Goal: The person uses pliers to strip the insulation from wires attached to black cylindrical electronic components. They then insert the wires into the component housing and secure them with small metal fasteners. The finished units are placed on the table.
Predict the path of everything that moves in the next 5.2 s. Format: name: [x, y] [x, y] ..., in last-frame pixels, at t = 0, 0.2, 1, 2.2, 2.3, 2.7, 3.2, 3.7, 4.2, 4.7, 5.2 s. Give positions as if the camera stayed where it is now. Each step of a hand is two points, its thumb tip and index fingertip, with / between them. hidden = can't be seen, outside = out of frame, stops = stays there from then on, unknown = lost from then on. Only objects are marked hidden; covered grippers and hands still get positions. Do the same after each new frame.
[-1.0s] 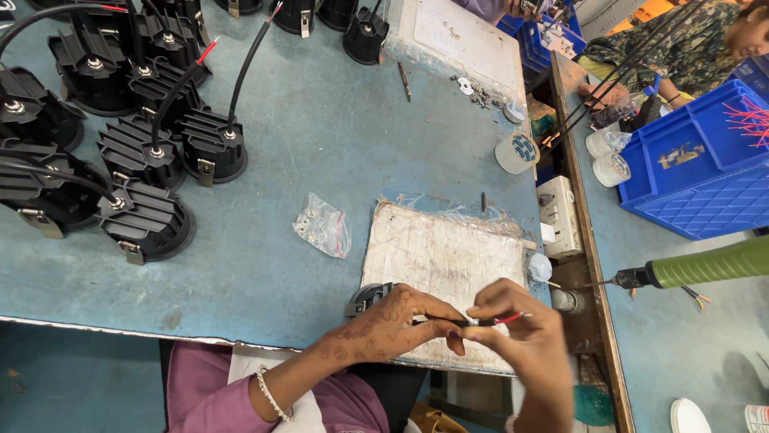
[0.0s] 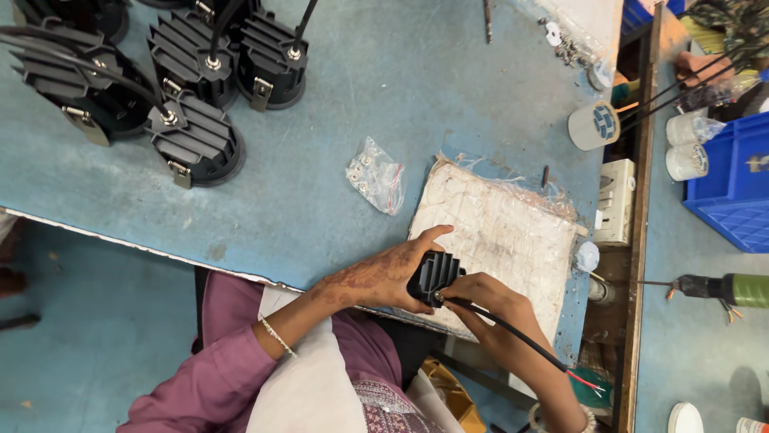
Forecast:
black finned light housing: [435, 277] [431, 274] [441, 277] [463, 276] [464, 275] [474, 300] [470, 284] [477, 290] [479, 304] [471, 277] [490, 308]
black cable with red and white wires: [519, 334] [514, 334] [511, 343] [535, 361] [539, 358] [576, 346] [547, 360] [555, 348] [584, 331] [550, 345] [580, 329]
small metal nut: [440, 297] [436, 294] [445, 294] [482, 290] [482, 288] [488, 311] [490, 293] [492, 301] [494, 311] [495, 285] [500, 321]
left hand: [429, 321]/[449, 229] [429, 316]/[447, 228] [428, 312]/[459, 234] [451, 305]/[490, 246] [451, 302]/[486, 244] [461, 330]/[503, 252] [457, 308]/[498, 253] [460, 317]/[498, 241] [458, 327]/[501, 255] [462, 298]/[499, 248] [469, 329]/[517, 267]
right hand: [453, 311]/[450, 295] [453, 307]/[444, 289] [458, 309]/[451, 290] [488, 298]/[485, 282] [486, 294]/[488, 279] [489, 315]/[489, 311] [500, 305]/[495, 291] [495, 310]/[499, 300] [497, 318]/[499, 310] [501, 291]/[498, 278] [496, 324]/[495, 322]

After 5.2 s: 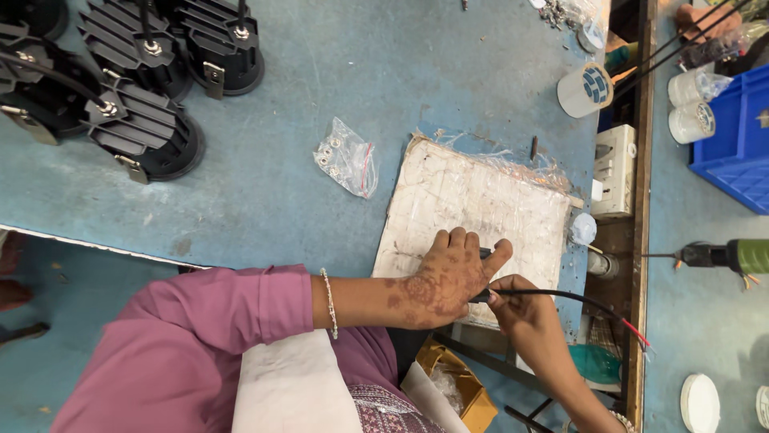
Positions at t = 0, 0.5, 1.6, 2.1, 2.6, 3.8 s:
black finned light housing: [476, 279] [459, 256] [458, 252] [446, 244] [425, 231] [450, 234]
black cable with red and white wires: [574, 296] [551, 320] [534, 307] [556, 254] [513, 187] [567, 209]
small metal nut: [491, 293] [483, 264] [482, 258] [471, 246] [443, 227] [475, 230]
left hand: [460, 304]/[504, 236] [452, 283]/[498, 228] [455, 276]/[494, 222] [444, 270]/[477, 209] [422, 257]/[460, 200] [451, 255]/[478, 200]
right hand: [487, 298]/[487, 295] [492, 273]/[488, 259] [488, 262]/[488, 248] [480, 254]/[474, 246] [473, 212]/[462, 215] [501, 244]/[503, 231]

